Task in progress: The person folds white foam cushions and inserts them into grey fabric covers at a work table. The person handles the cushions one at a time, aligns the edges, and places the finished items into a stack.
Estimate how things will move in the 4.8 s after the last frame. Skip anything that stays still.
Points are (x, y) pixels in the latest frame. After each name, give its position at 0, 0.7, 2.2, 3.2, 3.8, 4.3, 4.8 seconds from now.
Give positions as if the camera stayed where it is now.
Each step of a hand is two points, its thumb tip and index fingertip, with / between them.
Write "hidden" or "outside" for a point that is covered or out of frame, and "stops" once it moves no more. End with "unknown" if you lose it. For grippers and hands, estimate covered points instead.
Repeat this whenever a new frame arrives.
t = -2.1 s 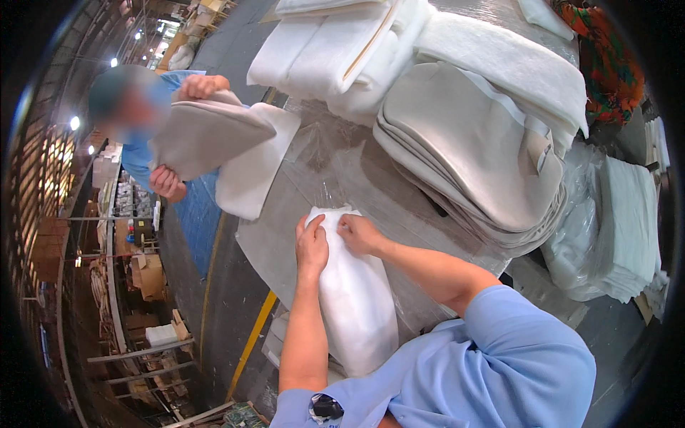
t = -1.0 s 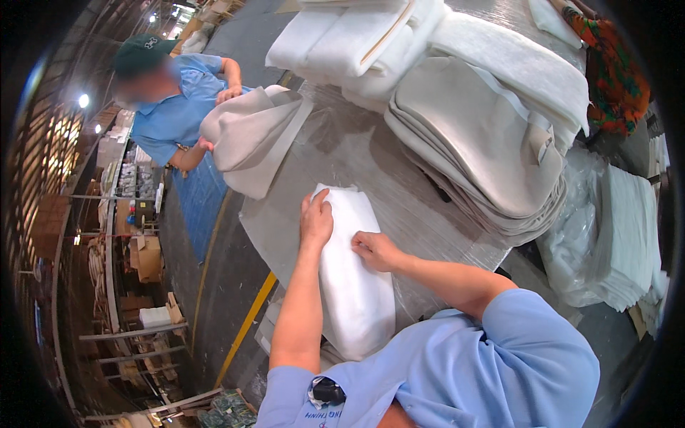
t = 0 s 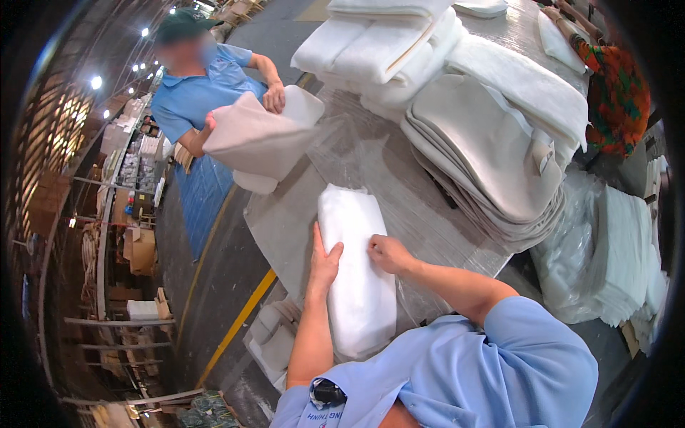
left hand: (339, 244)/(317, 223) (336, 236)/(319, 222) (338, 220)/(333, 198) (334, 221)/(331, 201) (340, 243)/(326, 227) (351, 254)/(332, 232) (351, 254)/(332, 231)
right hand: (365, 252)/(368, 248) (357, 238)/(362, 240) (341, 201)/(347, 205) (369, 218)/(377, 227) (373, 228)/(379, 233) (378, 255)/(382, 261) (371, 268)/(376, 273)

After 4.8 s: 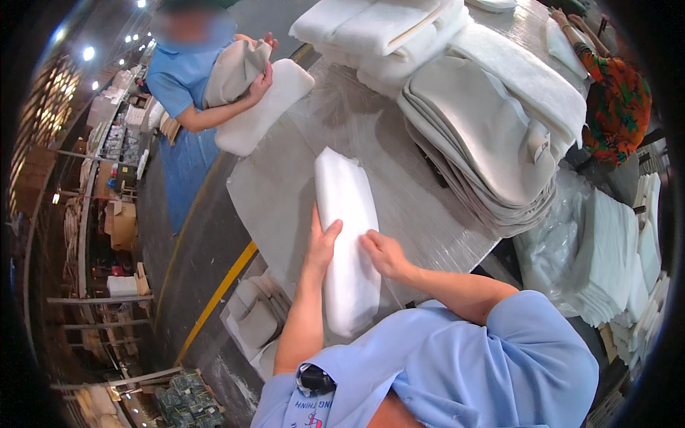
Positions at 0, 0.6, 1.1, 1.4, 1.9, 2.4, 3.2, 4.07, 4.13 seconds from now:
white foam cushion: (349, 242) (347, 240) (344, 239) (318, 235) (331, 237) (330, 238) (334, 238) (287, 256) (284, 251)
left hand: (340, 222)/(322, 196) (338, 219)/(316, 197) (335, 262)/(320, 238) (320, 249)/(303, 233) (327, 235)/(304, 228) (329, 255)/(311, 247) (326, 257)/(311, 245) (231, 265)/(270, 242) (230, 265)/(263, 243)
right hand: (359, 239)/(363, 245) (352, 249)/(357, 252) (365, 245)/(366, 246) (347, 224)/(343, 219) (356, 245)/(362, 246) (371, 259)/(375, 259) (373, 241)/(375, 237) (290, 246)/(300, 251) (284, 244)/(295, 250)

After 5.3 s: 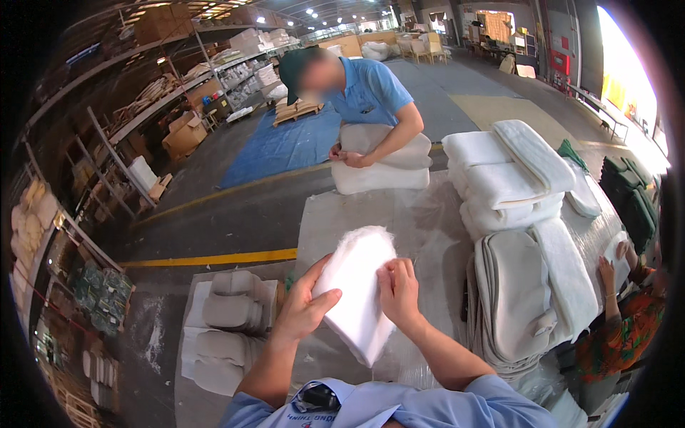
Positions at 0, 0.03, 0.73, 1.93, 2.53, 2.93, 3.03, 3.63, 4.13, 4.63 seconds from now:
white foam cushion: (359, 292) (363, 293) (375, 305) (364, 303) (349, 304) (352, 303) (353, 302) (348, 315) (348, 317) (354, 318)
left hand: (339, 293)/(337, 257) (342, 292)/(339, 256) (347, 279)/(343, 264) (337, 294)/(334, 281) (338, 250)/(354, 240) (349, 268)/(368, 250) (348, 270)/(370, 251) (333, 287)/(333, 245) (323, 262)/(335, 255) (336, 266)/(346, 265)
right hand: (380, 269)/(386, 263) (383, 271)/(389, 267) (366, 253)/(358, 245) (349, 276)/(338, 269) (356, 293)/(350, 290) (350, 296)/(353, 291) (351, 295)/(358, 291) (336, 259)/(346, 275) (335, 278)/(345, 288) (351, 276)/(359, 285)

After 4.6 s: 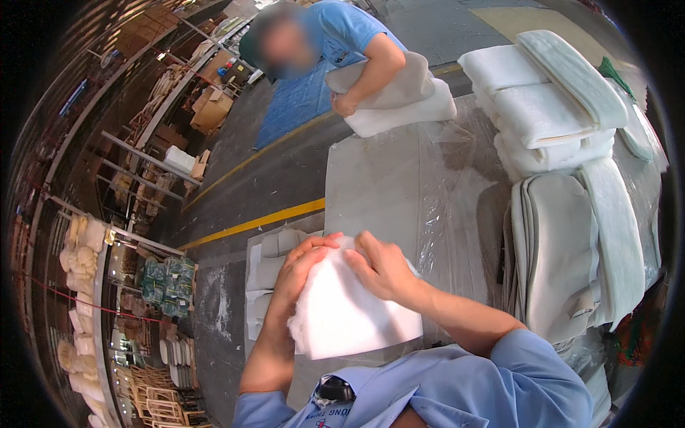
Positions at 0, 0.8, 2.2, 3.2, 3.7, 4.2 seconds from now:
white foam cushion: (351, 302) (343, 299) (340, 300) (414, 278) (420, 282) (409, 276)
small tuft of white fibre: hidden hidden hidden hidden (483, 327) (432, 311)
left hand: (322, 251)/(338, 245) (314, 252)/(323, 230) (280, 306)/(270, 280) (419, 335)/(439, 311) (424, 318)/(421, 296) (430, 318)/(429, 297)
right hand: (350, 253)/(363, 260) (350, 266)/(353, 262) (424, 295)/(427, 297) (459, 286)/(454, 290) (485, 289)/(477, 309) (443, 275)/(420, 291)

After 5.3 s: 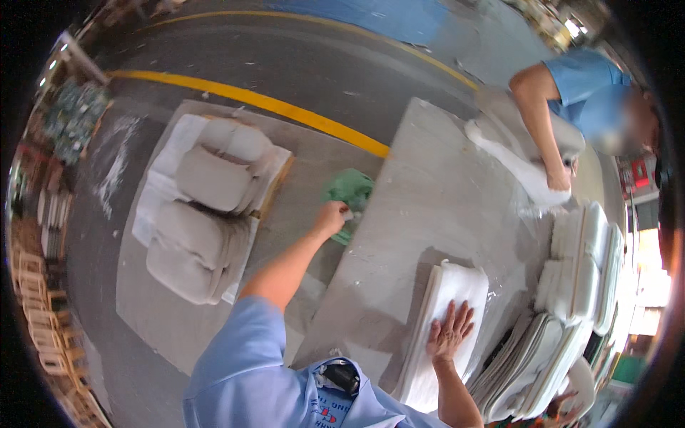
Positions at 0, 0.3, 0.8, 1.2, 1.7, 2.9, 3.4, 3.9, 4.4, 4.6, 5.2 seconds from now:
white foam cushion: (442, 332) (437, 335) (440, 334) (448, 348) (437, 343) (412, 366) (407, 363) (405, 363) (406, 358) (404, 361) (399, 353)
left hand: (341, 209)/(345, 208) (361, 212)/(364, 215) (337, 210)/(339, 206) (454, 233)/(455, 224) (460, 257)/(446, 253) (351, 321)/(351, 317) (348, 309)/(352, 320) (349, 317)/(354, 324) (365, 322)/(367, 322) (368, 334)/(372, 332) (317, 324)/(326, 319)
right hand: (434, 320)/(453, 302) (422, 328)/(439, 310) (423, 319)/(440, 300) (441, 336)/(465, 325) (427, 392)/(419, 383) (478, 367)/(473, 362) (480, 357)/(467, 357) (483, 360)/(473, 357) (480, 357)/(474, 352) stops

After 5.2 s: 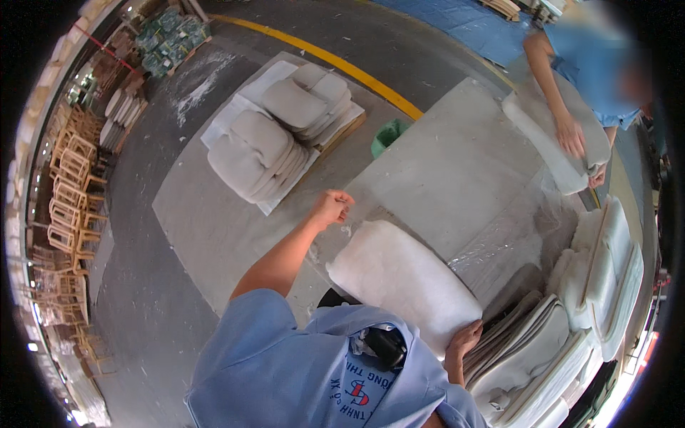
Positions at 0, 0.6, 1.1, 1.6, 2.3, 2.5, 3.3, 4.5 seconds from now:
white foam cushion: (405, 282) (407, 281) (408, 281) (420, 287) (424, 280) (423, 280) (422, 280) (422, 267)
left hand: (343, 206)/(352, 205) (337, 258)/(342, 267) (355, 277)/(349, 278) (376, 279)/(365, 281) (361, 156)/(361, 162) (387, 137)/(389, 140) (381, 122)/(372, 114) (408, 189)/(403, 194)
right hand: (482, 319)/(477, 319) (486, 318)/(483, 317) (487, 315)/(485, 316) (490, 324)/(486, 324) (486, 329)/(482, 332) (487, 330)/(484, 332) (496, 338)/(479, 331) (472, 354)/(452, 343)

